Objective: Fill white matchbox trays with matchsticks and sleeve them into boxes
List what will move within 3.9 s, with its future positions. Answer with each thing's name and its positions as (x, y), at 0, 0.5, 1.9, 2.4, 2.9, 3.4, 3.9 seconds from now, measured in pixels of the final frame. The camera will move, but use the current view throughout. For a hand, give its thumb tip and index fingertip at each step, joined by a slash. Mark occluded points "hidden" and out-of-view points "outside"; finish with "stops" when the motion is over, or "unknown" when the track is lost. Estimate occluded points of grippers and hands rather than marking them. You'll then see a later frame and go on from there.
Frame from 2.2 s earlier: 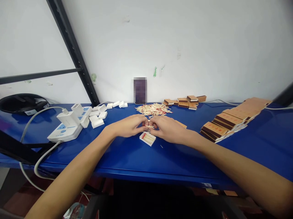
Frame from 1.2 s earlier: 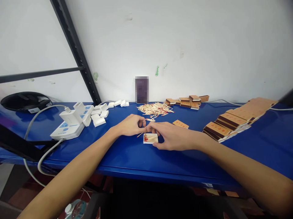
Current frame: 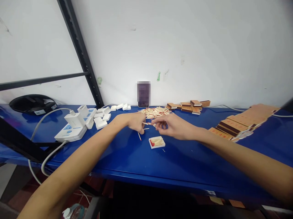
white matchbox tray: (157, 142) (157, 142) (153, 139) stops
few red-tipped matchsticks: (145, 126) (153, 129) (156, 130) (155, 134) (157, 128) (152, 137) (151, 139)
left hand: (141, 132)/(139, 130) (147, 135)/(148, 135) (157, 132)/(153, 133) (157, 134)/(154, 136) (158, 131)/(156, 133) (151, 148)/(144, 134) (155, 148)/(143, 141)
right hand: (158, 131)/(151, 128) (163, 130)/(160, 130) (155, 143)/(159, 136) (154, 143)/(157, 135) (161, 126)/(161, 129) (155, 133)/(152, 133) (158, 144)/(153, 139)

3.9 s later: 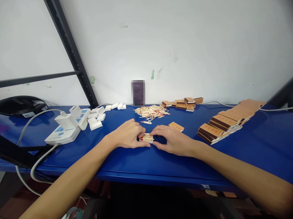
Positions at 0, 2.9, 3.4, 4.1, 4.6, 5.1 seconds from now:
left hand: (151, 147)/(138, 140) outside/(153, 218) (152, 139)/(148, 133) (144, 126)/(145, 121) (143, 123)/(144, 125) (144, 124)/(145, 126)
right hand: (153, 143)/(148, 138) (150, 121)/(151, 124) (152, 122)/(151, 125) (152, 121)/(147, 122) (153, 124)/(151, 125) (153, 123)/(151, 126)

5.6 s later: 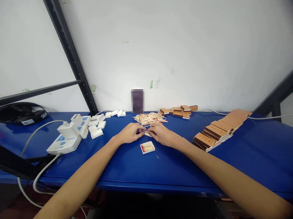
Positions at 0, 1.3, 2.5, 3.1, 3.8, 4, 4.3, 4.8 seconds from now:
left hand: (144, 133)/(147, 132) (145, 135)/(146, 131) (138, 128)/(138, 129) (136, 128)/(141, 128) (135, 128)/(138, 129) (134, 128)/(137, 128) (133, 127)/(135, 129) (135, 127)/(139, 128)
right hand: (149, 132)/(147, 135) (160, 129)/(161, 125) (155, 129)/(154, 131) (153, 131)/(148, 132) (151, 132)/(147, 134) (151, 132)/(146, 134) (151, 132)/(143, 129) (151, 132)/(145, 132)

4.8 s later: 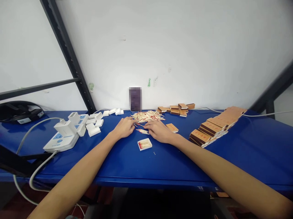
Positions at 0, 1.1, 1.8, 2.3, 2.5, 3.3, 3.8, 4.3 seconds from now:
left hand: (133, 125)/(137, 125) (132, 124)/(132, 126) (132, 126)/(135, 127) (138, 124)/(140, 124) (136, 124)/(141, 123) (133, 127)/(135, 130) (138, 129)/(140, 131) (140, 130)/(140, 128)
right hand: (149, 130)/(143, 129) (150, 127)/(144, 126) (146, 129)/(141, 125) (147, 131)/(141, 126) (145, 132)/(140, 127) (142, 134)/(141, 132) (141, 132)/(141, 131) (146, 132)/(142, 130)

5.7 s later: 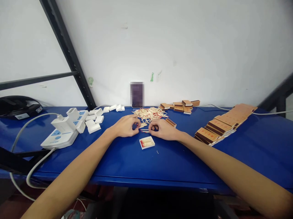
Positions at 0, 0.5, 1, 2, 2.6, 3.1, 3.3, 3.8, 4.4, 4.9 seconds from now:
left hand: (137, 128)/(139, 128) (135, 130)/(136, 132) (137, 127)/(140, 128) (136, 127)/(141, 127) (138, 128)/(139, 128) (144, 130)/(140, 131) (139, 126)/(139, 127) (138, 126)/(139, 127) (145, 130)/(143, 130) (145, 130)/(142, 131)
right hand: (151, 132)/(150, 133) (149, 129)/(149, 131) (150, 126)/(146, 128) (149, 127)/(147, 130) (151, 127)/(146, 128) (152, 126)/(146, 126) (152, 126)/(146, 127) (151, 127)/(146, 126) (148, 133)/(145, 127) (145, 130)/(147, 131)

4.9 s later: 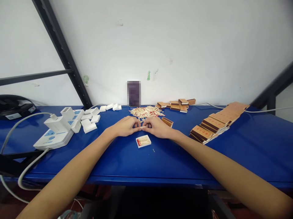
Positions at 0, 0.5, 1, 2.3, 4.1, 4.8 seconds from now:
small bunch of red-tipped matchsticks: (141, 128) (141, 127) (145, 139) (144, 134) hidden (143, 135)
left hand: (142, 129)/(138, 130) (138, 129)/(138, 131) (140, 142)/(137, 143) (136, 128)/(134, 130) (165, 161)/(154, 172) unknown
right hand: (142, 129)/(144, 130) (142, 128)/(142, 130) (145, 139)/(146, 141) (149, 140)/(145, 130) (155, 123)/(152, 123) (146, 124)/(147, 125)

